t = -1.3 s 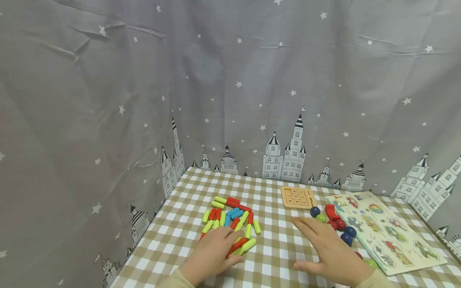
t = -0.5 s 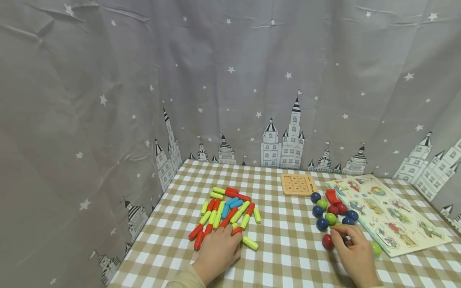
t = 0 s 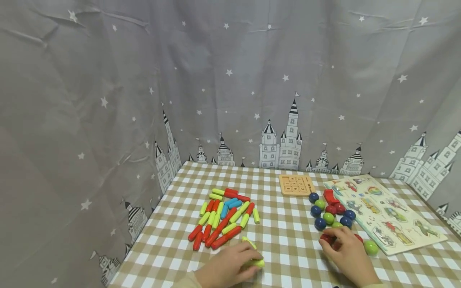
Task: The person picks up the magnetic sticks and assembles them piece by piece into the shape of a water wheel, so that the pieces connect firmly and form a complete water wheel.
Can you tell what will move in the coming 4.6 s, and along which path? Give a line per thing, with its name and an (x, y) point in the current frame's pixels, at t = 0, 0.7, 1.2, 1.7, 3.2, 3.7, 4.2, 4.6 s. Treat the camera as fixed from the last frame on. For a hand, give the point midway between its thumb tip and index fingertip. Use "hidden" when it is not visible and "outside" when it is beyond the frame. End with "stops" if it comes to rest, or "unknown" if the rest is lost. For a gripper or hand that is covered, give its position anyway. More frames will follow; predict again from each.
yellow-green magnetic stick: (257, 262) (259, 261) (263, 265) (266, 270) (259, 274) (259, 273) (259, 269) (258, 273)
red magnetic ball: (326, 238) (326, 241) (286, 269) (278, 273) (276, 274) (275, 275) (275, 270) (275, 277)
yellow-green magnetic stick: (256, 215) (256, 215) (256, 215) (256, 215) (256, 218) (267, 232) (292, 269) (289, 272)
left hand: (251, 261) (253, 262) (257, 265) (258, 268) (254, 273) stops
right hand: (312, 236) (312, 240) (276, 267) (268, 270) (249, 214) (263, 234) (285, 270) (281, 273)

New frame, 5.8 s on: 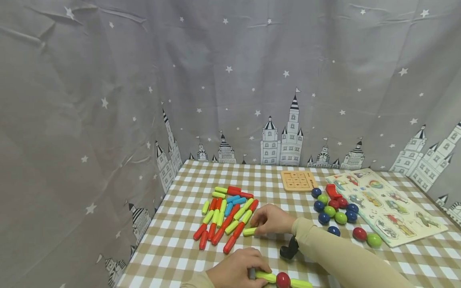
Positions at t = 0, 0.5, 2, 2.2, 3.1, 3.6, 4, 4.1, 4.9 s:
yellow-green magnetic stick: (266, 277) (265, 275) (268, 266) (268, 265) (265, 265) (265, 266) (265, 265) (265, 265) (265, 278)
red magnetic ball: (283, 280) (281, 279) (281, 271) stops
yellow-green magnetic stick: (301, 284) (300, 285) (299, 274) (298, 273) (297, 269) (297, 269) (297, 269) (297, 269) (294, 266)
yellow-green magnetic stick: (250, 231) (262, 238) (290, 259) (290, 259) hidden hidden hidden hidden (283, 254)
red magnetic stick: (230, 245) (230, 245) (230, 245) (230, 245) (229, 240) (229, 235) (228, 230) (226, 228) (258, 253)
left hand: (261, 276) (260, 274) (259, 264) (260, 265) (220, 242) (219, 237) (222, 229) (221, 226) (249, 248)
right hand: (245, 229) (257, 236) (281, 250) (283, 252) (274, 268) (274, 266) (274, 266) (274, 266) (273, 271)

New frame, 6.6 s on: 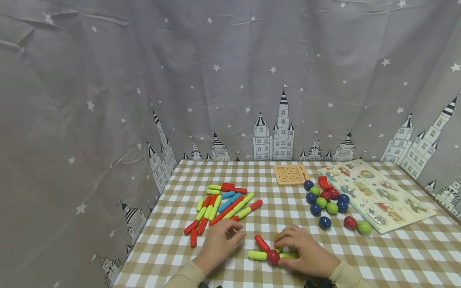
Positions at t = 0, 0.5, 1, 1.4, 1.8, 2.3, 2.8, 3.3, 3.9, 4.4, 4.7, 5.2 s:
yellow-green magnetic stick: (257, 255) (262, 245) (262, 245) (262, 247) (262, 241) (259, 239) (261, 238) (261, 238) (260, 237) (263, 235) (270, 227) (266, 227)
red magnetic ball: (273, 257) (277, 249) (277, 249) (277, 250) (276, 249) (273, 248) (272, 249) (271, 249) (271, 249) (272, 247) (273, 240) (268, 241)
yellow-green magnetic stick: (288, 256) (291, 250) (291, 250) (292, 252) (288, 251) (286, 255) (284, 260) (285, 261) (285, 260) (284, 260) (281, 257) (273, 259)
red magnetic stick: (262, 243) (269, 235) (269, 235) (268, 235) (270, 234) (268, 232) (270, 232) (270, 232) (270, 233) (272, 231) (280, 228) (277, 229)
red magnetic stick: (194, 238) (195, 231) (196, 225) (233, 233) (257, 245) (257, 247) (257, 247) (256, 246) (256, 246) (257, 243) (261, 231) (257, 231)
red magnetic stick: (235, 218) (235, 218) (235, 218) (235, 218) (235, 218) (235, 218) (235, 218) (233, 221) (229, 222) (227, 219) (255, 244) (256, 245)
left hand: (234, 229) (189, 234) (192, 224) (225, 231) (250, 242) (250, 247) (247, 242) (225, 225) (224, 222) (225, 225) (245, 248) (247, 248)
right hand: (266, 254) (270, 249) (270, 248) (270, 248) (268, 248) (265, 247) (265, 247) (267, 247) (266, 247) (268, 246) (268, 244) (265, 247)

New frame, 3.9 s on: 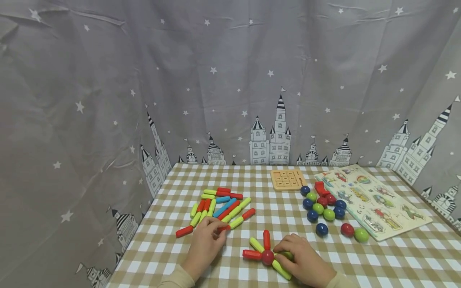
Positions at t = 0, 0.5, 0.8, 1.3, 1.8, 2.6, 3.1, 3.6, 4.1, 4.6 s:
yellow-green magnetic stick: (256, 245) (259, 242) (266, 234) (263, 234) (273, 238) stops
yellow-green magnetic stick: (282, 270) (281, 269) (278, 266) (270, 268) (258, 265) stops
yellow-green magnetic stick: (286, 254) (288, 255) (283, 255) (276, 256) (271, 267) stops
red magnetic stick: (267, 240) (269, 238) (276, 235) (273, 237) (277, 247) (280, 251) stops
red magnetic stick: (252, 254) (253, 251) (257, 238) (253, 238) (262, 234) stops
red magnetic stick: (224, 229) (222, 227) (251, 254) (252, 254) (250, 243) stops
red magnetic stick: (213, 227) (213, 227) (213, 227) (213, 227) (213, 227) (216, 224) (213, 225) (238, 245) (242, 248) (243, 248)
left hand: (218, 229) (220, 232) (241, 257) (243, 257) (227, 236) (206, 227) (205, 223) (229, 242) (235, 247) (234, 247)
right hand: (263, 255) (264, 253) (264, 252) (261, 255) (267, 245) (266, 251) stops

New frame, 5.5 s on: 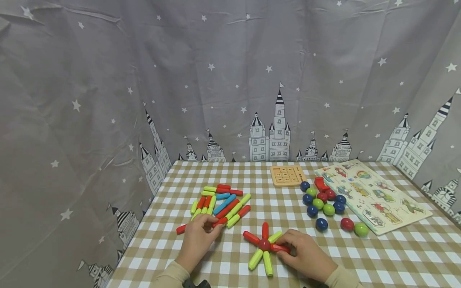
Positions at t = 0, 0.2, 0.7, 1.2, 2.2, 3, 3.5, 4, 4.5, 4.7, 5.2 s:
yellow-green magnetic stick: (274, 238) (274, 238) (274, 238) (272, 235) (274, 237) (275, 240) (270, 233) (271, 234) (270, 231) stops
red magnetic stick: (279, 248) (279, 248) (279, 248) (280, 245) (278, 251) (276, 257) (274, 250) (274, 250) (276, 250) (276, 250) (277, 244)
dark blue magnetic ball: (321, 224) (321, 224) (321, 224) (319, 225) (299, 228) (287, 235) (280, 228) (279, 227) (276, 223) (274, 222) (273, 219)
red magnetic ball: (347, 224) (347, 224) (347, 224) (347, 224) (347, 224) (347, 224) (342, 224) (336, 223) (310, 231) (309, 232) (293, 244)
left hand: (214, 223) (209, 223) (227, 226) (241, 240) (263, 245) (263, 250) (260, 242) (260, 244) (263, 247) (265, 248) (266, 243)
right hand: (265, 249) (266, 249) (266, 249) (306, 221) (287, 225) (279, 231) (333, 216) (323, 223) (298, 229) (297, 230) (284, 242)

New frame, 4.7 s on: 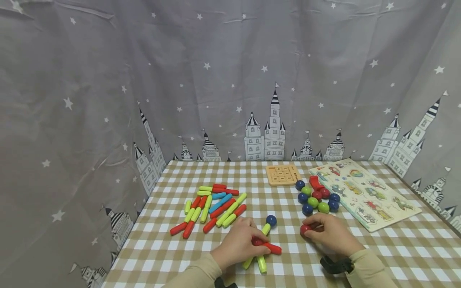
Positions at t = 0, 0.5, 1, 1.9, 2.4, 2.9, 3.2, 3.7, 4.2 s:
yellow-green magnetic stick: (248, 263) (249, 263) (246, 262) (253, 261) (268, 259) stops
yellow-green magnetic stick: (261, 264) (263, 263) (262, 263) (266, 259) (274, 248) (276, 249) (276, 248) (276, 242) (276, 242)
red magnetic stick: (273, 249) (273, 243) (272, 243) (272, 241) (268, 232) (271, 229) stops
dark blue magnetic ball: (271, 221) (270, 218) (270, 220) (268, 219) (260, 215) (257, 212) stops
red magnetic ball: (305, 230) (290, 243) (287, 242) (286, 238) (276, 222) stops
green magnetic ball: (355, 227) (355, 227) (355, 227) (324, 224) (324, 224) (317, 229) (311, 231) (289, 243) (289, 245)
left hand: (262, 247) (263, 242) (261, 240) (252, 242) (254, 242) (265, 245) (265, 245) (264, 241) (265, 240)
right hand: (293, 229) (281, 240) (280, 235) (309, 220) (309, 220) (302, 224) (297, 229) (280, 241) (305, 210)

